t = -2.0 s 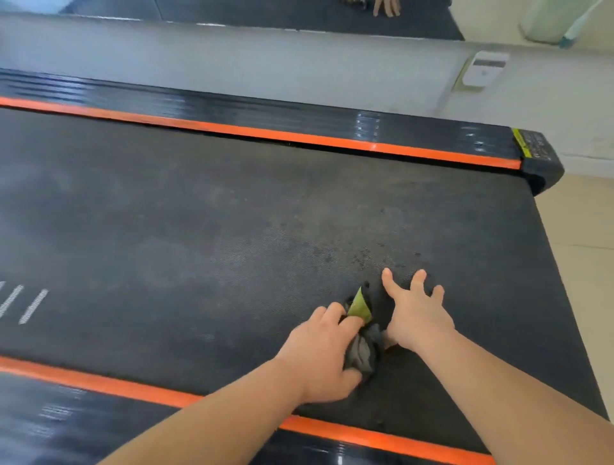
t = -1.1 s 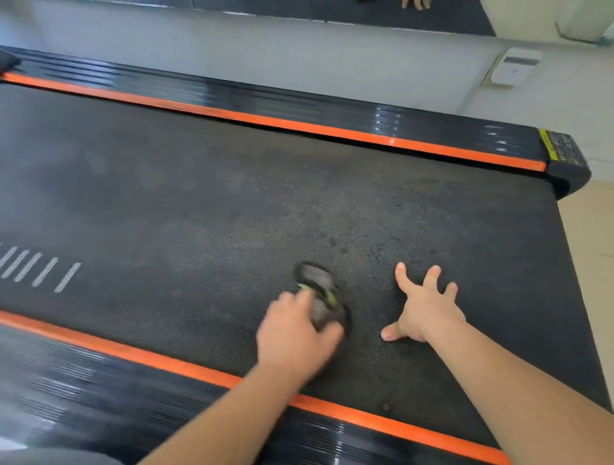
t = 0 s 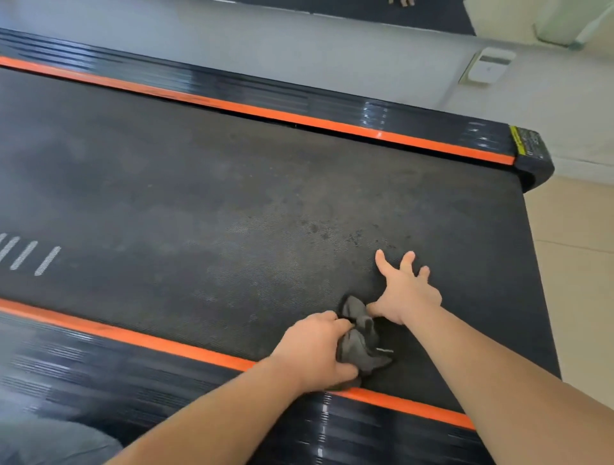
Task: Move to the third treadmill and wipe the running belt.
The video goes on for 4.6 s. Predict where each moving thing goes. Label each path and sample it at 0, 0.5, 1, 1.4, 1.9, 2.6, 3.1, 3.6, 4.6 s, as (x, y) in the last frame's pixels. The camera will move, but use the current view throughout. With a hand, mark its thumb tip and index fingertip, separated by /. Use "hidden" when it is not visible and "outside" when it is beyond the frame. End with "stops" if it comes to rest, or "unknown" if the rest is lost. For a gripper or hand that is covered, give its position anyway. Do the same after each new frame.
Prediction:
gray and green cleaning cloth: (360, 343) (432, 386) (342, 349) (410, 385) (441, 406) (419, 384) (296, 309) (333, 327) (448, 398)
left hand: (357, 365)/(349, 339) (399, 387)/(421, 369) (314, 355)/(342, 340) (380, 375)/(409, 365) (418, 391)/(445, 383) (391, 376)/(421, 372) (273, 312)/(298, 289) (328, 353)/(330, 307) (420, 396)/(451, 370)
right hand: (359, 306)/(380, 246) (452, 394)/(455, 311) (444, 400)/(454, 312) (449, 399)/(455, 313) (457, 387)/(454, 311) (453, 393)/(454, 311) (445, 399)/(454, 311) (445, 398)/(455, 312) (477, 383)/(455, 314)

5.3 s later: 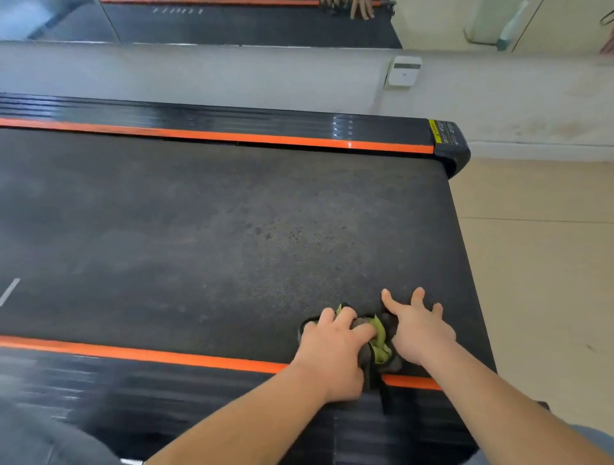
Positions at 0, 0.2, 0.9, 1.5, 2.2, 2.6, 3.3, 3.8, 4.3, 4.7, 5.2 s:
gray and green cleaning cloth: (374, 347) (347, 291) (243, 207) (281, 240) (252, 209) (286, 208) (314, 256) (287, 224) (265, 206) (272, 203) (326, 250)
left hand: (358, 365)/(368, 332) (328, 304)/(333, 279) (247, 219)/(239, 204) (277, 248)/(279, 234) (242, 222)/(246, 204) (280, 220)/(278, 205) (295, 253)/(310, 239) (269, 228)/(280, 215) (261, 220)/(255, 207) (271, 217)/(262, 206) (285, 260)/(282, 224)
right hand: (402, 338)/(384, 287) (379, 283)/(375, 250) (335, 279)/(349, 218) (335, 278)/(349, 217) (335, 279)/(349, 217) (335, 278)/(350, 217) (337, 279)/(347, 217) (336, 278)/(349, 217) (337, 278)/(351, 218) (336, 277)/(350, 217) (338, 274)/(361, 215)

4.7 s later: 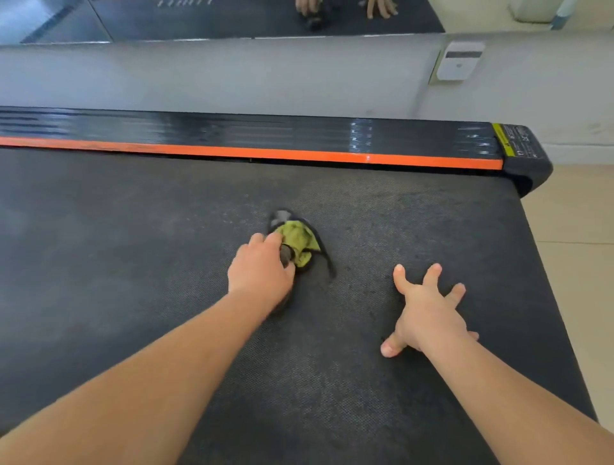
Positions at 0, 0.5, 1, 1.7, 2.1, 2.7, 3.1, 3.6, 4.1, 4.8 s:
gray and green cleaning cloth: (294, 244) (367, 314) (358, 305) (337, 308) (336, 274) (352, 282) (323, 291) (363, 321) (393, 332) (469, 254)
left hand: (292, 264)/(280, 247) (312, 330)/(307, 275) (312, 389)/(300, 291) stops
right hand: (382, 351)/(396, 262) (384, 350)/(416, 266) (333, 360)/(339, 288) (321, 342)/(328, 304) (317, 290)/(338, 267) (344, 305)/(351, 275) (307, 312)/(323, 284) (359, 346)/(361, 312) (390, 357)/(395, 323) (453, 256)/(480, 246)

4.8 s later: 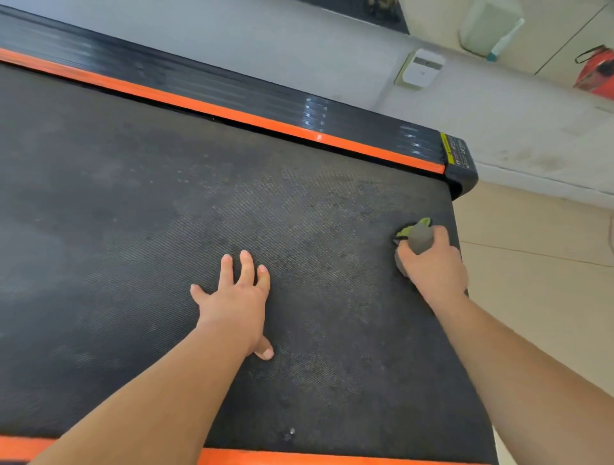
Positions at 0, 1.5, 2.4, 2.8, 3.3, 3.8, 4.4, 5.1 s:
gray and green cleaning cloth: (414, 242) (359, 333) (240, 402) (361, 401) (334, 408) (360, 349) (357, 213) (294, 160)
left hand: (267, 354)/(261, 263) (228, 417)/(199, 315) (211, 406)/(199, 313) (227, 419)/(199, 313) (226, 425)/(198, 315) (278, 379)/(277, 301) (243, 320)/(222, 228) (244, 312)/(226, 222)
right hand: (401, 242)/(422, 236) (344, 350)/(366, 325) (231, 441)/(219, 406) (355, 433)/(343, 398) (340, 436)/(320, 401) (345, 368)/(359, 336) (345, 218)/(366, 209) (281, 170)/(302, 160)

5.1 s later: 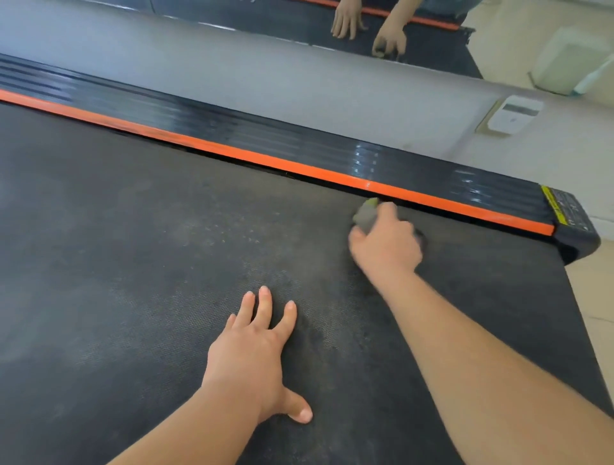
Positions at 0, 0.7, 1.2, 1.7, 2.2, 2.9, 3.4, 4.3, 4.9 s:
gray and green cleaning cloth: (371, 219) (353, 256) (395, 240) (427, 236) (440, 257) (414, 386) (354, 358) (367, 345) (400, 364)
left hand: (315, 409)/(298, 290) (314, 408)/(297, 289) (314, 408)/(297, 289) (312, 410)/(296, 291) (312, 412)/(297, 292) (313, 397)/(297, 296) stops
right hand: (357, 229)/(379, 219) (338, 269)/(361, 252) (382, 251)/(405, 242) (412, 245)/(437, 238) (427, 258)/(448, 247) (404, 396)/(399, 349) (343, 377)/(359, 346) (358, 347)/(376, 330) (384, 355)/(410, 349)

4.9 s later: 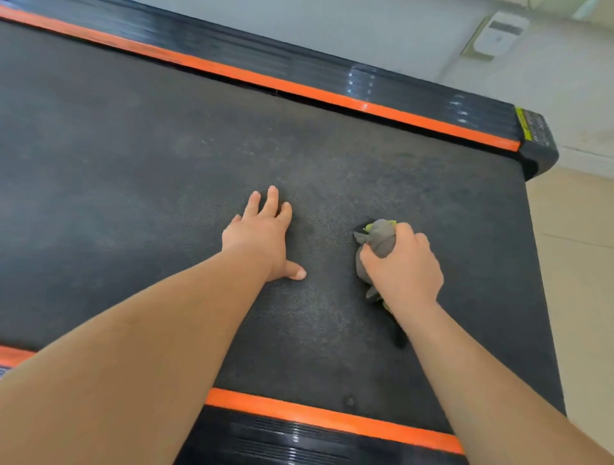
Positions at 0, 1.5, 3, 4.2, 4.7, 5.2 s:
gray and green cleaning cloth: (377, 247) (496, 315) (406, 224) (418, 255) (394, 150) (441, 151)
left hand: (307, 272)/(285, 198) (382, 302)/(374, 219) (379, 299)/(358, 200) (373, 265)/(363, 196) (383, 254)/(368, 176) (385, 254)/(371, 175)
right hand: (364, 240)/(386, 237) (485, 315)/(501, 297) (396, 239)/(413, 221) (422, 273)/(416, 249) (388, 163)/(399, 144) (434, 157)/(454, 145)

